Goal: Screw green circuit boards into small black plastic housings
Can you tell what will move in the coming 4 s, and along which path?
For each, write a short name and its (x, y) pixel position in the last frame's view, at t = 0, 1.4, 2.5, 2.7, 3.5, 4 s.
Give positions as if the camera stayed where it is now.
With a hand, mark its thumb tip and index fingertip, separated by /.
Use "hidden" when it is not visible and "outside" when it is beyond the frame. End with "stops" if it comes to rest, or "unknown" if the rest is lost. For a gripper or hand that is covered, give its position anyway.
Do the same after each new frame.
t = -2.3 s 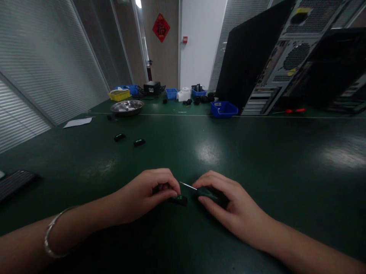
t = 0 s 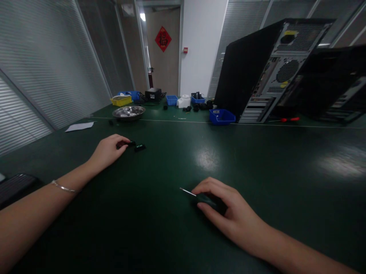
black plastic housing with green circuit board: (140, 148) (176, 193) (178, 195) (178, 196) (174, 203) (176, 189)
left hand: (129, 146)/(131, 143) (173, 198)/(179, 193) (176, 200)/(182, 195) (176, 201)/(183, 195) (165, 201)/(186, 203) (170, 192)/(174, 188)

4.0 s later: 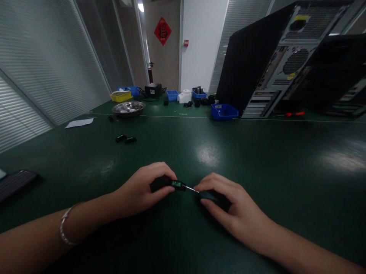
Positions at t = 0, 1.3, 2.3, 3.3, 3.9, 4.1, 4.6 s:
green-handled screwdriver: (207, 196) (207, 195) (207, 196) (208, 191) (211, 194) (212, 191) (217, 197)
black plastic housing with green circuit board: (178, 185) (178, 194) (179, 184) (179, 195) (183, 205) (183, 206) (185, 212)
left hand: (171, 189)/(176, 184) (170, 190)/(186, 189) (172, 187)/(174, 182) (175, 199)/(176, 186) (177, 207)/(186, 203) (175, 208)/(187, 203) (180, 216)/(195, 204)
right hand: (205, 199)/(195, 196) (203, 199)/(194, 195) (204, 200)/(195, 195) (205, 195)/(196, 189) (203, 199)/(198, 193) (205, 196)/(203, 194) (201, 199)/(199, 200)

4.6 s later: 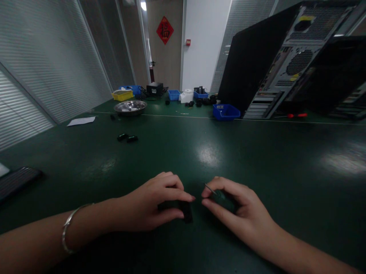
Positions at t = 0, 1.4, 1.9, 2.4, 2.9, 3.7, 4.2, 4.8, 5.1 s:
green-handled screwdriver: (220, 197) (209, 208) (209, 206) (209, 204) (208, 200) (209, 196) (210, 200) (209, 203) (209, 203)
black plastic housing with green circuit board: (187, 212) (192, 210) (192, 210) (192, 211) (192, 212) (197, 217) (196, 223) (195, 226) (200, 228)
left hand: (182, 216)/(198, 204) (187, 220)/(182, 209) (191, 225)/(183, 211) (189, 223)/(183, 211) (188, 223)/(184, 214) (196, 240)/(188, 222) (193, 240)/(190, 229) (193, 240)/(188, 227) (196, 251)/(190, 219)
right hand: (204, 199)/(202, 200) (198, 214)/(197, 216) (196, 217)/(191, 213) (201, 209)/(196, 212) (200, 209)/(196, 212) (198, 205)/(200, 214) (198, 209)/(198, 213) (198, 211)/(200, 219) (201, 209)/(199, 217)

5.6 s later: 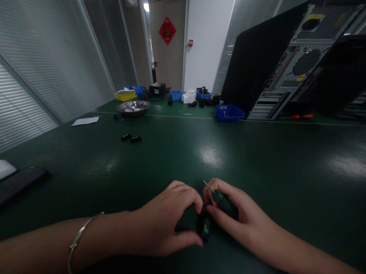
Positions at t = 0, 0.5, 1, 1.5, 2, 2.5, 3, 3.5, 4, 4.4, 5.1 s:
green-handled screwdriver: (220, 199) (221, 199) (220, 201) (220, 202) (221, 203) (220, 204) (220, 204) (220, 204) (216, 196) (215, 192) (215, 203)
black plastic housing with green circuit board: (205, 228) (166, 158) (148, 142) stops
black plastic housing with green circuit board: (126, 137) (126, 137) (125, 137) (124, 137) (126, 139) (128, 139) (121, 135) (123, 137) (179, 175) (187, 197) (186, 198)
left hand: (202, 251)/(200, 218) (163, 165)/(166, 153) (144, 146)/(151, 140) (131, 139)/(133, 133) (136, 141)/(131, 138) (139, 142)/(135, 138) (132, 134)/(130, 132) (130, 137)/(128, 134) (178, 160)/(182, 170) (188, 210)/(192, 201) (186, 207)/(189, 199)
right hand: (208, 205)/(208, 210) (209, 206)/(212, 211) (207, 208)/(210, 214) (208, 210)/(211, 214) (208, 211)/(211, 216) (207, 210)/(210, 216) (206, 211)/(209, 215) (208, 212)/(210, 217) (211, 202)/(205, 190) (211, 198)/(199, 183) (209, 206)/(193, 200)

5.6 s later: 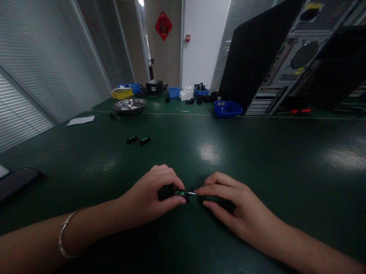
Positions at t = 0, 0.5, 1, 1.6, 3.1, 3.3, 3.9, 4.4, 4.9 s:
black plastic housing with green circuit board: (181, 195) (182, 194) (184, 194) (185, 193) (190, 213) (188, 204) (186, 196) stops
left hand: (184, 201)/(184, 196) (185, 199)/(187, 195) (186, 198)/(188, 194) (188, 197)/(189, 192) (181, 213)/(192, 212) (181, 205)/(187, 206) (177, 198)/(180, 204) (179, 197)/(186, 197) (180, 197)/(182, 198)
right hand: (208, 202)/(194, 199) (207, 206)/(188, 195) (207, 204)/(186, 191) (208, 203)/(186, 190) (208, 198)/(193, 186) (208, 199)/(193, 187) (208, 199)/(193, 188) (211, 201)/(194, 195) (210, 201)/(192, 194)

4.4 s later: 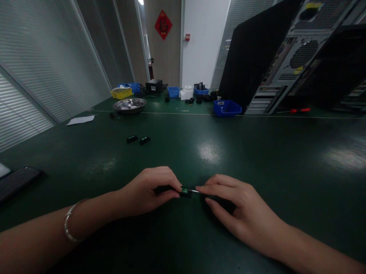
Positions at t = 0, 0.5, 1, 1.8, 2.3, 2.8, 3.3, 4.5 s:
green-handled screwdriver: (212, 196) (210, 196) (210, 193) (211, 193) (212, 191) (214, 190) stops
black plastic housing with green circuit board: (184, 192) (185, 192) (185, 189) (186, 186) (186, 185) (184, 201) (178, 196) (186, 191)
left hand: (178, 196)/(185, 195) (179, 196)/(181, 197) (178, 192)/(179, 193) (178, 191)/(181, 192) (177, 189)/(180, 190) (166, 189)/(188, 199) (179, 202)/(193, 200) (179, 193)/(182, 198)
right hand: (209, 199)/(193, 193) (209, 199)/(190, 192) (208, 196)/(190, 188) (208, 194)/(191, 185) (210, 194)/(194, 184) stops

